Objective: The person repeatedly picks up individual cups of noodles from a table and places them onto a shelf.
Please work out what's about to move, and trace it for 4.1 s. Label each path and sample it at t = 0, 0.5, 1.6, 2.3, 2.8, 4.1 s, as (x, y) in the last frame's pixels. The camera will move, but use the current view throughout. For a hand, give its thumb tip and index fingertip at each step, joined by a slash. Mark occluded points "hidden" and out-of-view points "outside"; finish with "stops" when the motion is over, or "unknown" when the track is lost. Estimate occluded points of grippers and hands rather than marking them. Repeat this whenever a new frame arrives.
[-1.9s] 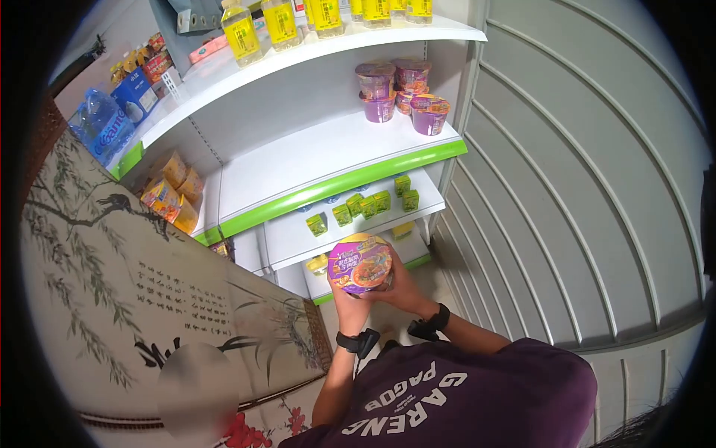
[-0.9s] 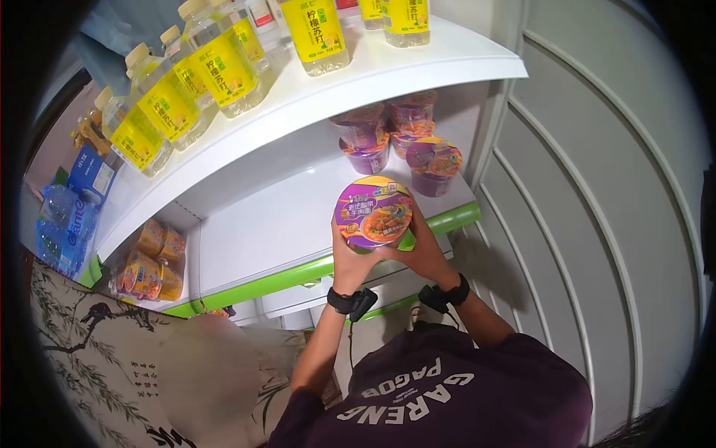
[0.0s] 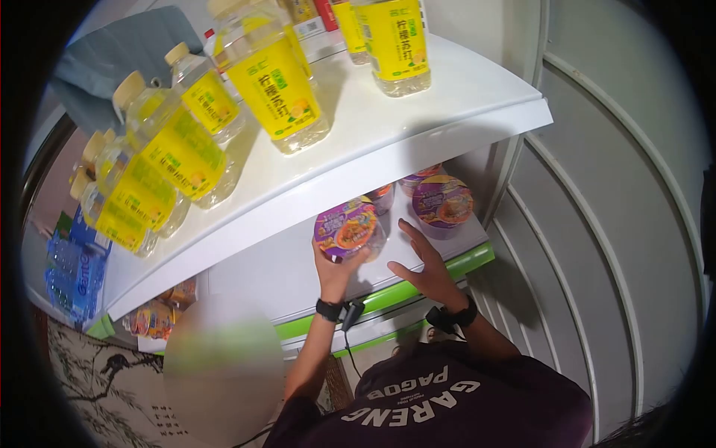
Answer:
purple noodle cup: (346, 230) (434, 184) (445, 180) stops
left hand: (366, 250)/(333, 229) (455, 208)/(421, 177) (450, 241)/(386, 210) (337, 423)/(293, 421) outside unknown
right hand: (393, 266)/(403, 225) (451, 221)/(472, 180) (453, 240)/(479, 202) (334, 426)/(309, 417) outside unknown

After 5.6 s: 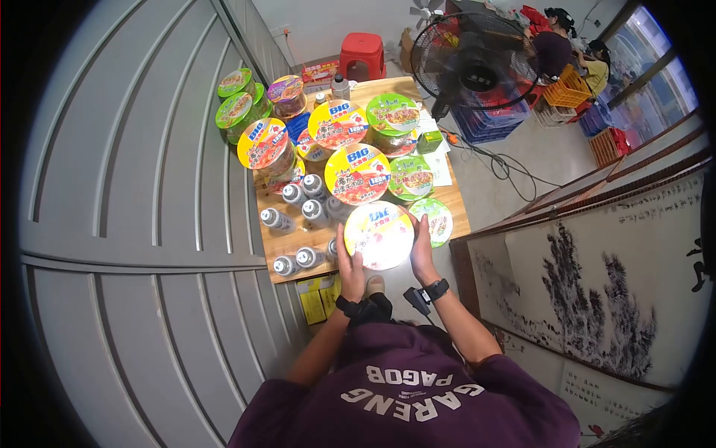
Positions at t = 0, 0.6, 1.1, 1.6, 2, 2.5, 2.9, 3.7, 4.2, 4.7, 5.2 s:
yellow BIG noodle cup: (379, 235) (389, 245) (487, 302) (541, 389) (536, 434) outside outside outside outside outside outside
left hand: (366, 248)/(342, 224) (351, 249)/(356, 232) (448, 282)/(456, 262) (525, 357)/(533, 348) (535, 406)/(540, 400) (526, 447)/(523, 447) outside outside outside outside outside
right hand: (423, 216)/(400, 208) (432, 231)/(410, 220) (512, 296)/(497, 271) (546, 390)/(549, 369) (532, 437)/(541, 422) outside outside outside outside outside outside

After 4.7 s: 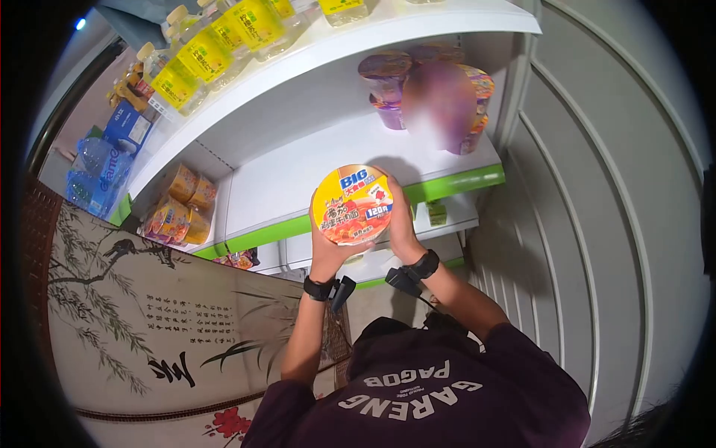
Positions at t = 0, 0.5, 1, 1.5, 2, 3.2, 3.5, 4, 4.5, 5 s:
yellow BIG noodle cup: (352, 205) (341, 139) (345, 121) (346, 130) stops
left hand: (373, 245)/(328, 194) (351, 167)/(328, 132) (350, 137)/(340, 111) (348, 136)/(343, 117) (335, 147)/(310, 123) (323, 286)/(315, 275) (298, 362)/(287, 352) outside outside outside
right hand: (393, 179)/(374, 172) (361, 139)/(369, 125) (356, 122)/(371, 114) (354, 123)/(367, 116) (359, 138)/(366, 128) (332, 244)/(322, 244) (295, 340)/(288, 342) outside outside outside

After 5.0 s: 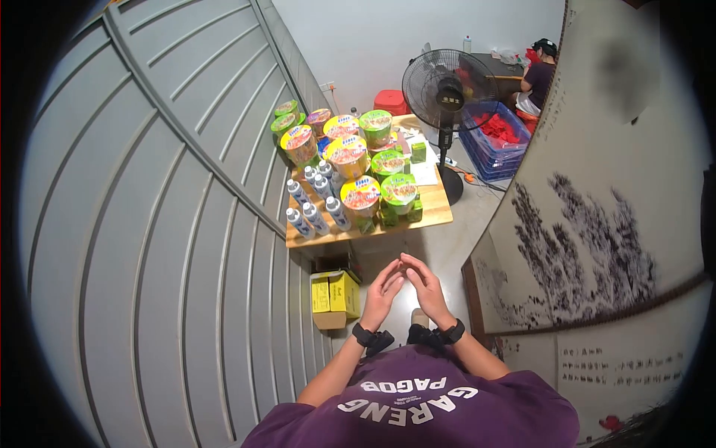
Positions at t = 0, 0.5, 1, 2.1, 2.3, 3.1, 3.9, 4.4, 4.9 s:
yellow BIG noodle cup: (347, 155) (347, 155) (347, 151) (367, 164) (385, 174) (494, 310) outside outside outside
left hand: (401, 280)/(397, 261) (366, 209)/(359, 201) (334, 158)/(327, 156) (343, 150)/(345, 146) (358, 160)/(365, 156) (489, 278)/(503, 282) outside outside unknown
right hand: (409, 271)/(403, 258) (386, 194)/(379, 187) (366, 147)/(369, 144) (386, 147)/(381, 151) (403, 160)/(401, 159) (513, 336)/(521, 322) outside outside outside

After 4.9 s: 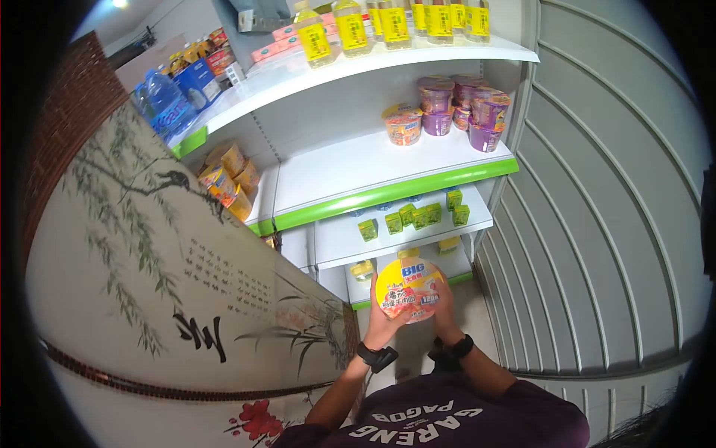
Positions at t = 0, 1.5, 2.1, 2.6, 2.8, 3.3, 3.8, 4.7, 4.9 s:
yellow BIG noodle cup: (408, 290) (392, 112) (394, 119) (401, 113) stops
left hand: (412, 311)/(381, 274) (406, 110)/(385, 94) (401, 108)/(394, 110) (390, 116)/(367, 115) (384, 140)/(370, 133) (370, 218)/(361, 214) (389, 298)/(359, 294) outside outside
right hand: (436, 280)/(431, 265) (412, 103)/(417, 97) (402, 132)/(405, 126) (411, 116)/(405, 112) (405, 129)/(397, 127) (362, 203)/(350, 210) (379, 276)/(359, 270) outside outside

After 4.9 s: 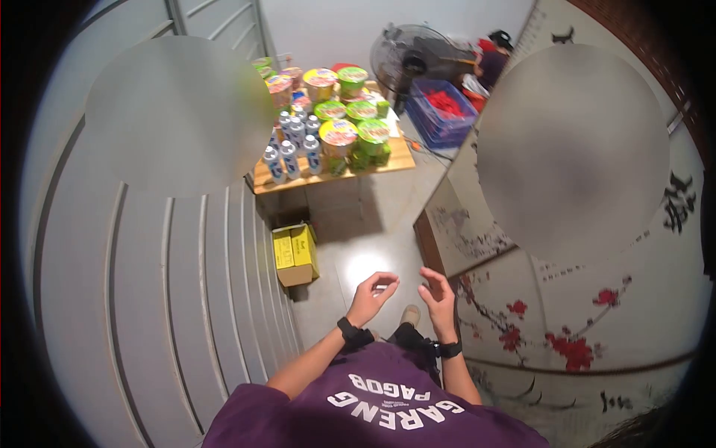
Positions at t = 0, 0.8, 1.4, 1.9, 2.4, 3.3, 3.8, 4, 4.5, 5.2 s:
yellow BIG noodle cup: (320, 83) (320, 83) (320, 83) (320, 81) (320, 84) (388, 120) (469, 203) (488, 244) (502, 343) (522, 412)
left hand: (396, 285)/(397, 278) (371, 156)/(367, 151) (330, 111)/(324, 107) (308, 82)/(303, 83) (309, 83)/(308, 85) (369, 114)/(375, 117) (453, 177)/(462, 190) (481, 215)/(485, 229) (513, 317)/(506, 331) (538, 397)/(531, 405)
right hand: (419, 289)/(425, 272) (390, 152)/(389, 143) (341, 104)/(341, 99) (331, 84)/(338, 87) (332, 80)/(331, 86) (409, 120)/(410, 118) (494, 221)/(494, 209) (506, 267)/(508, 256) (503, 373)/(510, 368) (511, 436)/(516, 433)

